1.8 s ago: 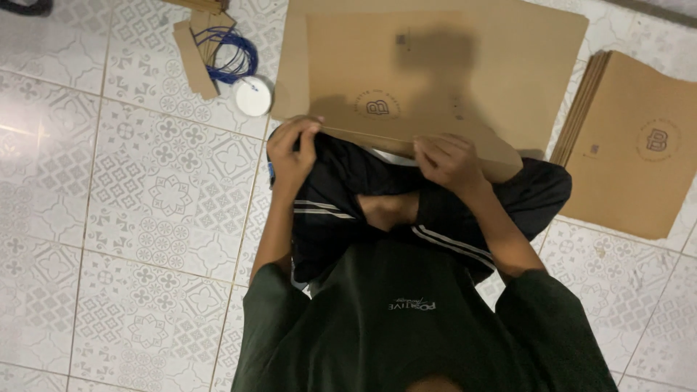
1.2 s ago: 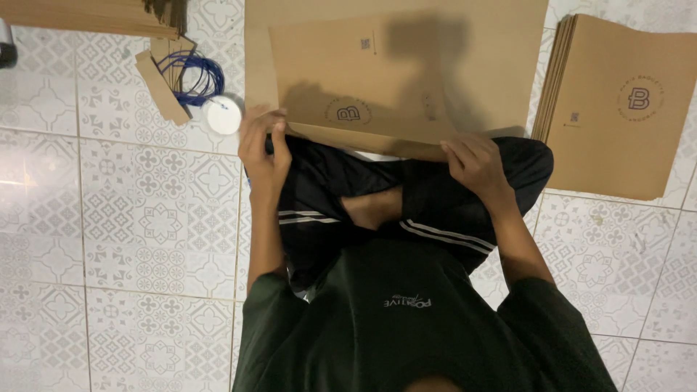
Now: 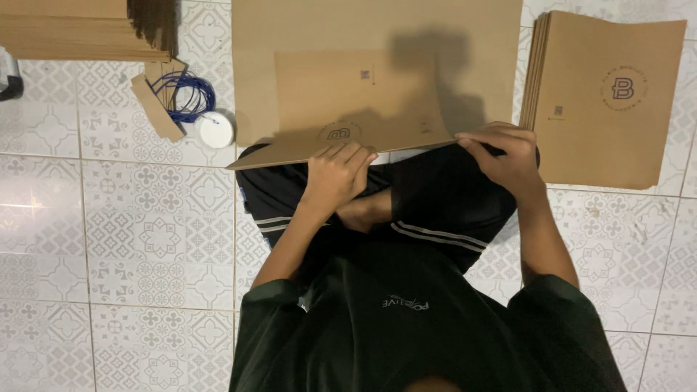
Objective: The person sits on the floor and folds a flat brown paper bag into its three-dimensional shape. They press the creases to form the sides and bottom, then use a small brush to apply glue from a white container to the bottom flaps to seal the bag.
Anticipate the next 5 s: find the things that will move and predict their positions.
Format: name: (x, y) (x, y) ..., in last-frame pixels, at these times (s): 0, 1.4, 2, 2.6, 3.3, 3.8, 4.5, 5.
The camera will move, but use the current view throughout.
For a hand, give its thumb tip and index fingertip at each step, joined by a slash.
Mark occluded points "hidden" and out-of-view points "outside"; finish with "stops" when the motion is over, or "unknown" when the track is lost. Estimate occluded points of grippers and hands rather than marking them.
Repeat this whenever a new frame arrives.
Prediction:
brown paper bag sheet with blue logo: (357, 114) (382, 113) (389, 113) (423, 108) (468, 103) (413, 105) (364, 104) (458, 76)
left hand: (372, 153)/(364, 161) (445, 152)/(449, 150) (434, 151)/(434, 148) (402, 151)/(397, 151) (338, 149)/(336, 152) (284, 120)/(292, 119) (282, 122)/(266, 102) (269, 99)/(272, 89)
right hand: (456, 138)/(456, 137) (451, 144)/(452, 142) (465, 139)/(465, 143) (536, 123)/(535, 124) (644, 87)/(636, 94) (583, 90)/(582, 94) (413, 123)/(420, 129) (562, 74)/(558, 63)

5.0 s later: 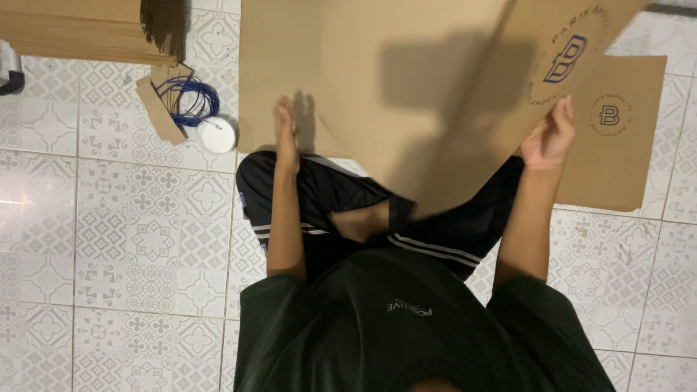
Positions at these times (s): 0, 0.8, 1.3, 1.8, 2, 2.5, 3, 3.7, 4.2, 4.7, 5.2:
brown paper bag sheet with blue logo: (463, 93) (371, 103) (330, 87) (376, 77) (383, 76) (389, 82) (385, 90) (388, 91) (386, 109) (373, 114) (371, 117)
left hand: (281, 104)/(283, 95) (294, 124)/(295, 105) (291, 146)/(265, 134) (317, 121)/(275, 115) (306, 95)/(271, 74) (316, 92)/(295, 76) (363, 142)/(371, 111) (360, 127)/(359, 121) (372, 132)/(370, 140) (366, 138)/(355, 146) (401, 142)/(394, 137)
right hand: (562, 95)/(558, 85) (476, 87)/(491, 73) (386, 170)/(392, 116) (449, 119)/(453, 121) (464, 103)/(475, 108) (389, 135)/(394, 95) (386, 145)/(386, 113) (399, 126)/(400, 117) (385, 134)/(384, 132) (465, 130)/(468, 135) (462, 132)/(473, 136)

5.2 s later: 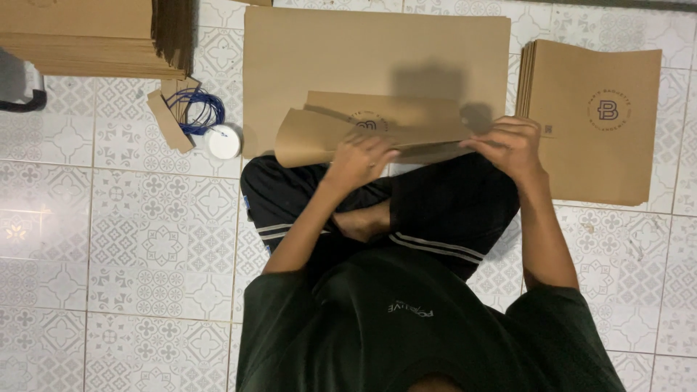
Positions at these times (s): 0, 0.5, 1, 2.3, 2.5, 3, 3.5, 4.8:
brown paper bag sheet with blue logo: (372, 126) (373, 128) (379, 127) (462, 123) (465, 125) (463, 130) (467, 131) (438, 131)
left hand: (402, 149)/(395, 145) (435, 142)/(432, 144) (469, 141)/(465, 143) (410, 146)/(410, 147) (415, 149)/(414, 153) (386, 148)/(388, 149) (383, 152)/(387, 151) (358, 147)/(360, 147)
right hand: (462, 138)/(473, 141) (469, 130)/(469, 133) (478, 130)/(475, 135) (514, 130)/(528, 121) (433, 150)/(437, 149) (440, 144)/(443, 156) (427, 152)/(427, 152) (385, 149)/(392, 157)

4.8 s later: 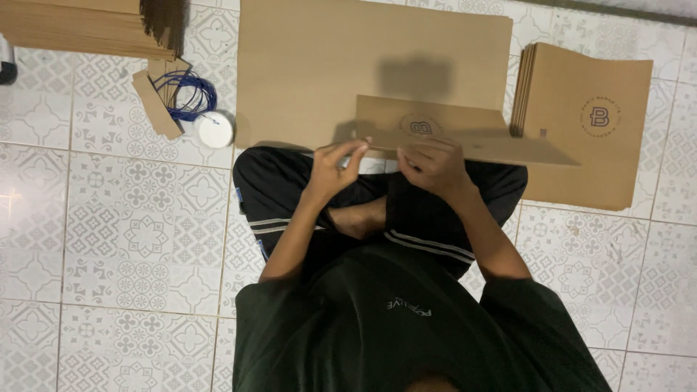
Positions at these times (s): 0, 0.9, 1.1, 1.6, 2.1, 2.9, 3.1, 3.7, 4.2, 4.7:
brown paper bag sheet with blue logo: (452, 133) (363, 125) (363, 124) (366, 125) (358, 133) (394, 81) (386, 82) (395, 85) (396, 86) (401, 89)
left hand: (368, 145)/(371, 145) (269, 125)/(274, 124) (267, 125)/(272, 126) (265, 140)/(243, 131) (341, 152)/(332, 149) (332, 132)/(326, 108) (341, 150)/(337, 128) (365, 154)/(352, 121) (374, 159)/(355, 127) (372, 156)/(360, 134)
right hand: (396, 148)/(403, 156) (456, 164)/(459, 167) (458, 162)/(461, 164) (455, 166)/(472, 171) (389, 223)/(407, 220) (414, 139)/(425, 119) (401, 141)/(407, 119) (355, 115)/(348, 100) (322, 60)/(319, 42) (343, 103)/(334, 86)

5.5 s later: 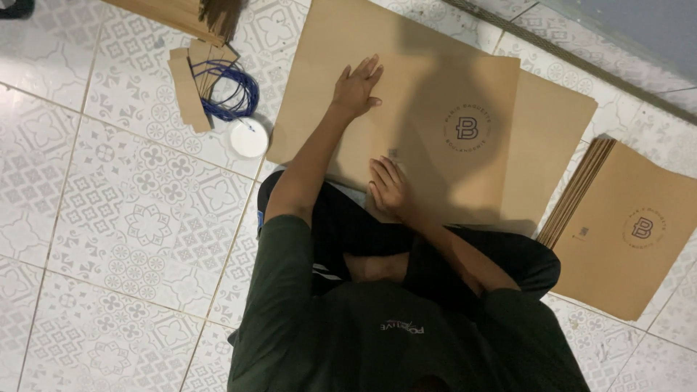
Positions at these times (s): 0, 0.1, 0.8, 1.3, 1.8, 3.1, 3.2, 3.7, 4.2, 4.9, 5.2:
brown paper bag sheet with blue logo: (441, 137) (442, 138) (439, 134) (438, 130) (443, 121) (427, 61) (434, 62) (419, 76) (429, 81) (433, 80) (435, 77)
left hand: (379, 101)/(381, 67) (377, 95)/(382, 67) (379, 64)/(373, 71) (373, 88)/(378, 63) (386, 97)/(382, 51) (393, 134)/(381, 130) (406, 142)/(394, 142) (407, 144)/(404, 134) (373, 118)/(392, 76) (388, 163)/(403, 145) (374, 151)/(380, 141)
right hand: (374, 180)/(370, 166) (372, 178)/(369, 162) (369, 98)/(367, 80) (369, 120)/(364, 107) (383, 182)/(368, 170) (525, 70)/(549, 50) (493, 79)/(515, 54) (429, 155)/(458, 103) (461, 132)/(467, 122) (404, 171)/(399, 151) (449, 176)/(443, 158)

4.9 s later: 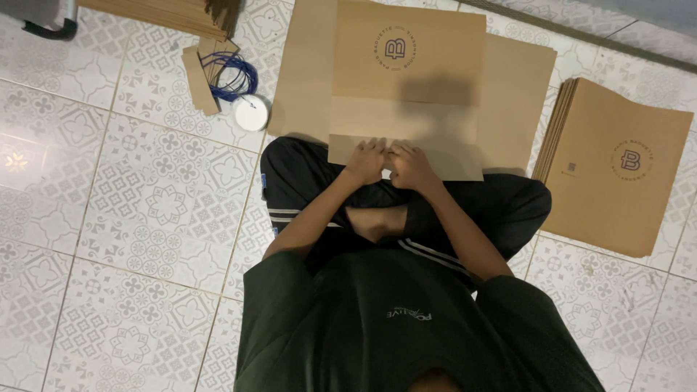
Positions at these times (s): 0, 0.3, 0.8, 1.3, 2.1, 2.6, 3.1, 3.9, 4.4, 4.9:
small glue brush: (248, 102) (248, 102) (248, 102) (248, 102) (228, 110) (223, 106) (236, 104) (235, 100) (237, 105) (290, 105)
left hand: (377, 168)/(389, 151) (363, 158)/(368, 149) (368, 171)/(365, 154) (268, 136)/(252, 125) (261, 143)/(248, 133) (258, 143)/(247, 130) (260, 142)/(248, 130) (266, 144)/(253, 132) (265, 145)/(251, 134) (268, 140)/(244, 140)
right hand: (394, 174)/(387, 158) (436, 174)/(429, 159) (453, 182)/(463, 167) (328, 130)/(334, 143) (252, 109)/(255, 107) (254, 105)/(258, 104) (270, 100)/(278, 100) (272, 100)/(269, 97) (270, 104)/(268, 101) (325, 99)/(331, 97)

